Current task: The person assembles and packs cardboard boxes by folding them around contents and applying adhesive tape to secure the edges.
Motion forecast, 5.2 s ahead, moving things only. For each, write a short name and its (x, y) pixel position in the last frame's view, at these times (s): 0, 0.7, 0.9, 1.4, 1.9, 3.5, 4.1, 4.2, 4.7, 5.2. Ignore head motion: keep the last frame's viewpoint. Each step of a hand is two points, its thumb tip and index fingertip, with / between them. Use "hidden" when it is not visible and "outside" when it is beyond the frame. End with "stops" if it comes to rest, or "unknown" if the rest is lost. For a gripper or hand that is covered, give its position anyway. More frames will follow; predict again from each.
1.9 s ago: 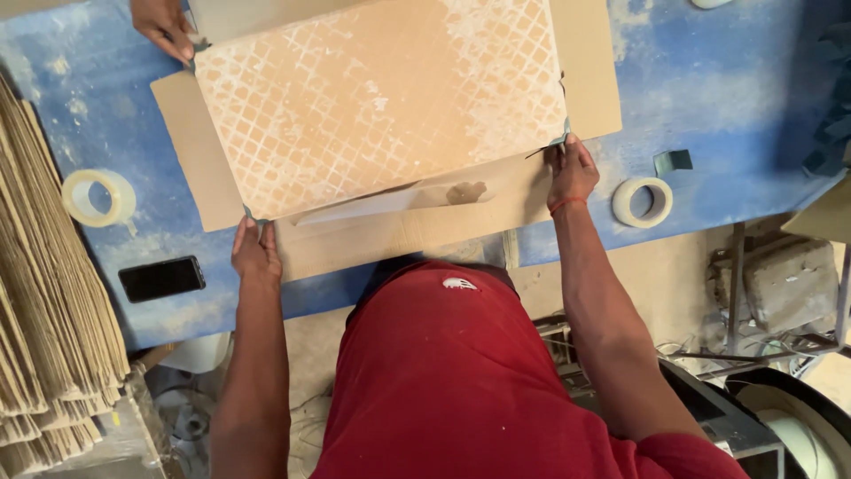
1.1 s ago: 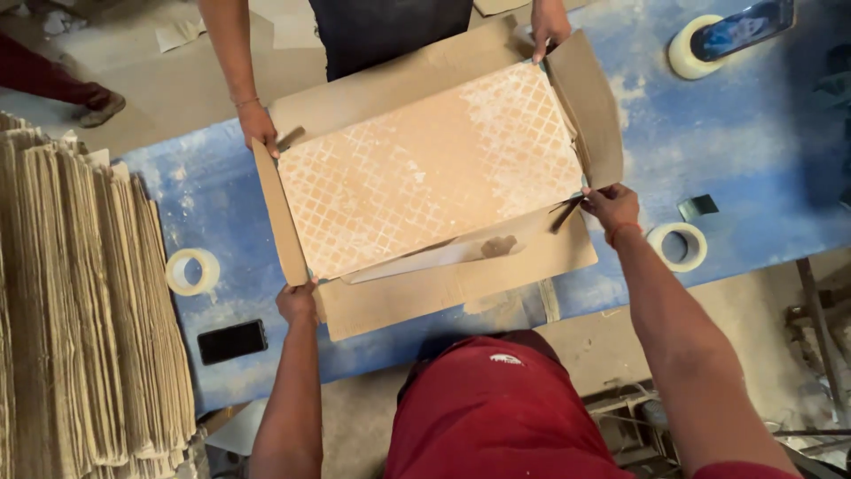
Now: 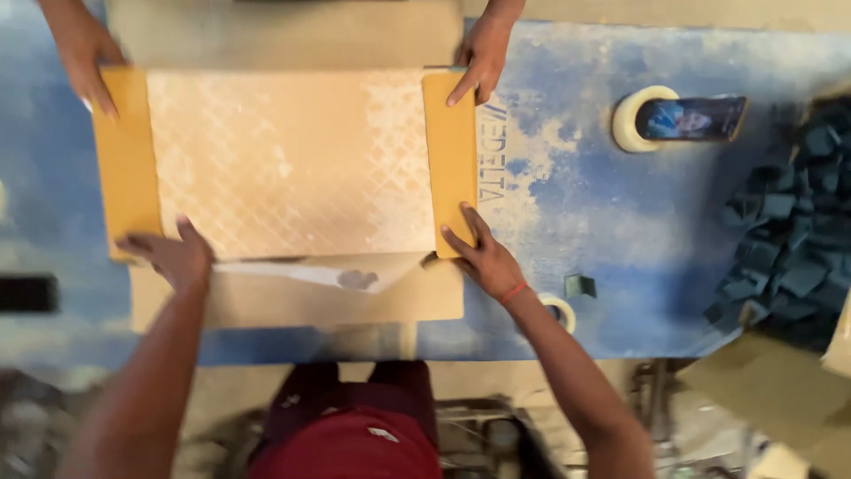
yellow cardboard box with tiles: (290, 165) (289, 184) (292, 183) (297, 164) (300, 179) (337, 461) outside outside outside outside
left hand: (183, 218)/(123, 237) (181, 221)/(132, 226) (191, 228)/(151, 240) (169, 262)/(160, 242) (107, 127)/(122, 120) unknown
right hand: (451, 268)/(443, 230) (460, 249)/(466, 249) (453, 266)/(441, 251) (438, 243)/(447, 224) (428, 234)/(478, 204) outside outside outside outside outside

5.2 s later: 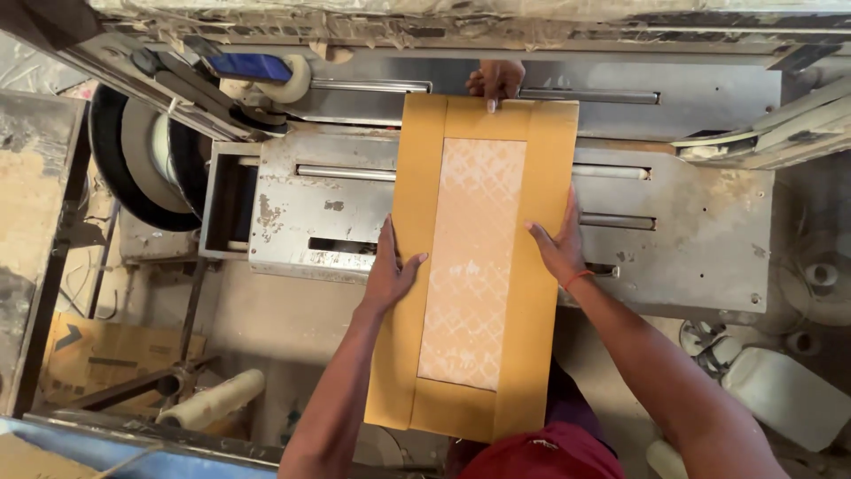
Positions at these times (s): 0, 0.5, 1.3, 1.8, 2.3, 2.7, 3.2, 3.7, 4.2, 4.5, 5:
yellow cardboard box with tiles: (472, 263) (470, 264) (473, 265) (483, 191) (472, 115) (472, 104) (431, 215) hidden hidden hidden hidden
dark green corner protector: hidden hidden hidden hidden hidden hidden hidden hidden hidden (142, 424) outside
left hand: (424, 255)/(387, 214) (423, 254)/(384, 214) (401, 369)/(380, 342) (410, 309)/(367, 306) (425, 242)/(385, 234) (482, 269)/(438, 245) (406, 433)/(390, 421) outside outside outside outside
right hand: (528, 223)/(572, 183) (524, 224)/(567, 184) (522, 299)/(565, 260) (534, 221)/(567, 186) (528, 218)/(569, 184) (535, 192)/(577, 157) (415, 286)/(406, 262) (184, 439)/(170, 422) (172, 429)/(140, 428) (151, 430)/(136, 424) outside

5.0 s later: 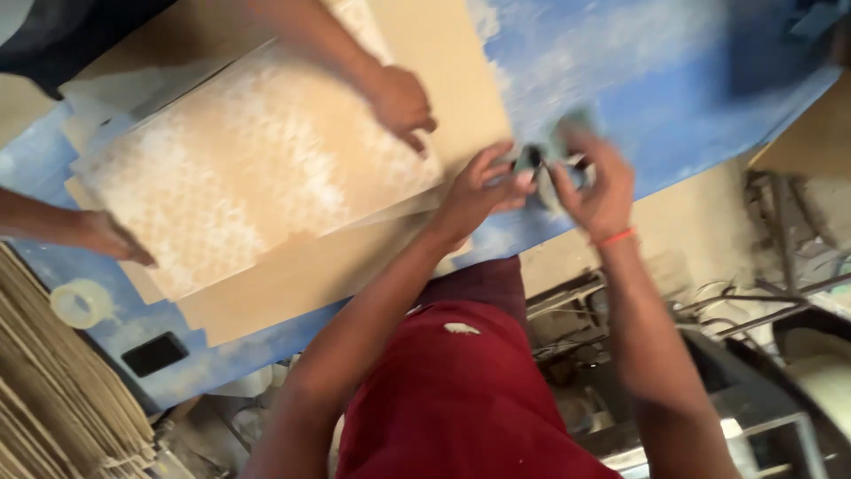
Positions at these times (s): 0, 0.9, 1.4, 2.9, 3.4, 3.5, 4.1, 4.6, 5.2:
dark green corner protector: (529, 160) (327, 298) (205, 292) (194, 260) (196, 263) (197, 260) (197, 259) (197, 248) (189, 251)
dark green corner protector: (574, 133) (409, 242) (494, 163) (472, 166) (471, 171) (476, 171) (478, 170) (475, 157) (457, 173)
left hand: (518, 181)/(506, 148) (308, 295)/(333, 275) (194, 284)/(194, 279) (190, 266)/(194, 255) (192, 269)/(197, 257) (191, 267)/(198, 256) (194, 265)/(193, 259) (191, 253)/(178, 255) (187, 251)/(182, 246)
right hand: (561, 164)/(572, 136) (403, 241)/(405, 237) (501, 172)/(516, 159) (475, 171)/(476, 161) (473, 180)/(477, 160) (478, 179)/(480, 164) (481, 186)/(480, 179) (469, 161)/(513, 154) (446, 174)/(464, 174)

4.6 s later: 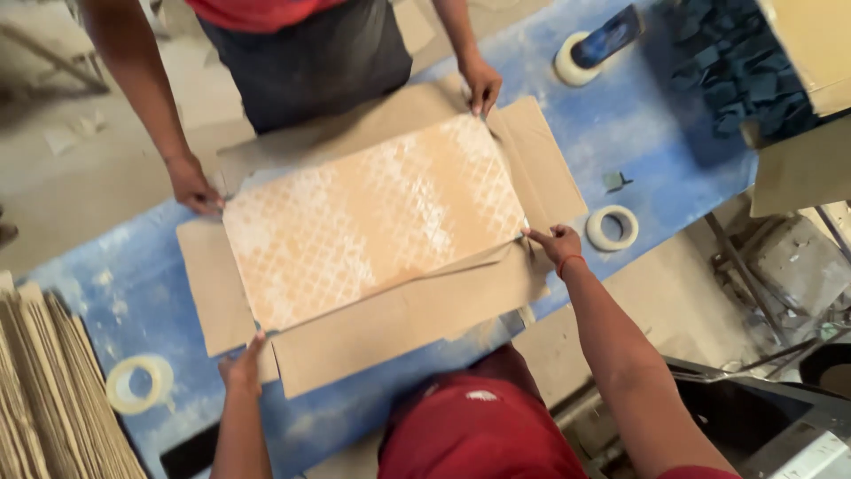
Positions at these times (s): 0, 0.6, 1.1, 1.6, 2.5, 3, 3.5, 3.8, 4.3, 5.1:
yellow cardboard box with tiles: (375, 224) (380, 227) (359, 196) (353, 190) (381, 192) (511, 332) outside outside outside outside
left hand: (264, 332)/(238, 343) (258, 331)/(252, 328) (289, 286)/(237, 331) (317, 297)/(252, 308) (259, 198)/(264, 206) (378, 212)/(406, 210) (487, 298)/(483, 301) (615, 376)/(601, 379) (690, 463)/(727, 440) outside
right hand: (525, 230)/(553, 228) (516, 234)/(527, 236) (512, 244)/(507, 236) (506, 258)/(493, 246) (486, 236)/(501, 215) (523, 349)/(526, 326) outside outside outside outside

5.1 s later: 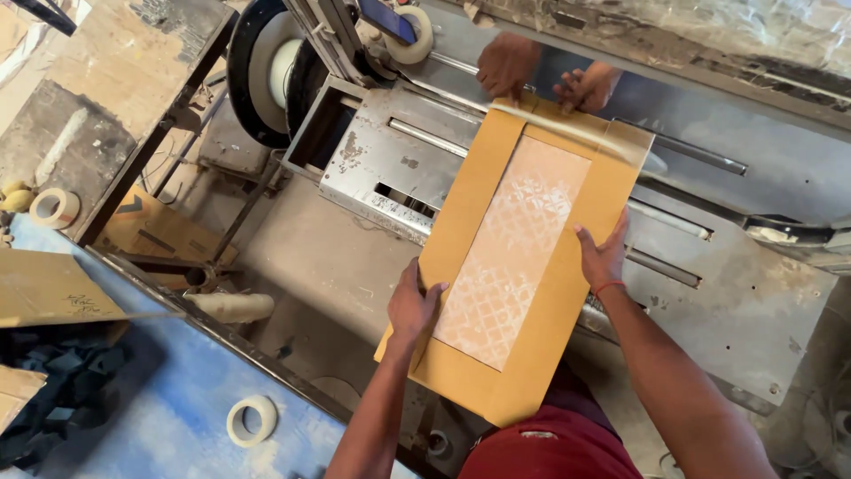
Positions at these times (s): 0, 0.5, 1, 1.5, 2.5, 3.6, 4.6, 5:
yellow cardboard box with tiles: (512, 253) (511, 248) (516, 253) (556, 160) (460, 193) hidden hidden hidden
dark green corner protector: hidden hidden hidden hidden hidden (150, 315) outside outside
dark green corner protector: hidden hidden hidden hidden hidden hidden (168, 371) outside
left hand: (445, 283)/(416, 254) (438, 290)/(412, 264) (407, 339)/(396, 338) (464, 231)/(415, 244) (414, 380)/(407, 377) (319, 431)/(333, 434) outside outside
right hand: (575, 226)/(624, 202) (578, 222)/(620, 200) (562, 286)/(603, 266) (592, 203)/(631, 178) (479, 258)/(479, 223) (151, 326)/(152, 300) (179, 364)/(152, 372) outside

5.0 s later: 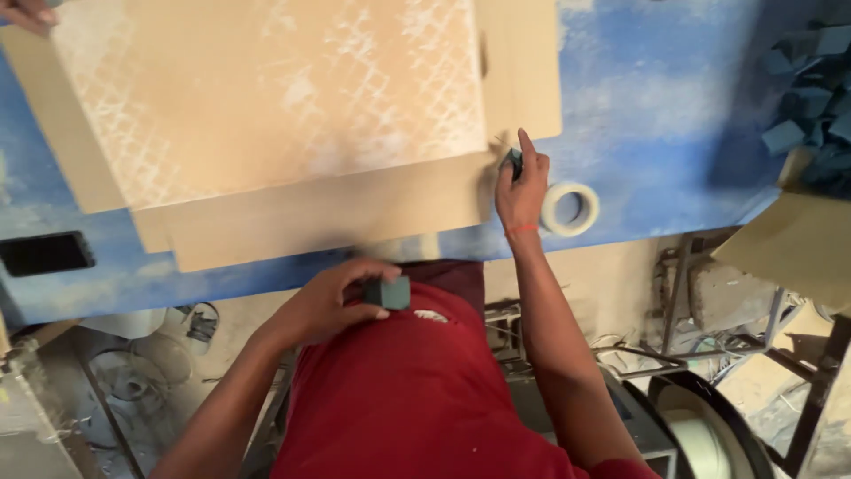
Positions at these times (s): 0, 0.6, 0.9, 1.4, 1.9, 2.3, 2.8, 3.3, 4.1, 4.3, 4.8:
yellow cardboard box with tiles: (286, 93) (286, 93) (286, 93) (286, 93) (286, 91) (279, 86) (273, 82) (244, 79) (280, 85) (296, 105) (322, 206)
dark green corner protector: (388, 291) (136, 204) (174, 197) (176, 196) (162, 195) hidden hidden hidden hidden hidden hidden
dark green corner protector: (513, 162) (506, 130) (512, 131) (522, 135) (495, 141) hidden hidden hidden hidden hidden hidden
left hand: (385, 317)/(396, 277) (125, 205)/(121, 177) (161, 196)/(167, 184) (165, 187)/(151, 174) (157, 200)/(149, 191) (148, 193)/(146, 189) (202, 162)/(138, 187) (213, 160)/(127, 165) (182, 159)/(119, 106) (82, 37)/(117, 58) unknown
right hand: (511, 165)/(523, 131) (501, 136)/(513, 125) (512, 134)/(513, 128) (530, 141)/(526, 134) (498, 148)/(502, 147) (490, 145)/(494, 139) (475, 169)/(465, 139) (487, 183)/(449, 154) (448, 128)/(479, 89) (448, 139)/(482, 103) (435, 248)/(464, 221)

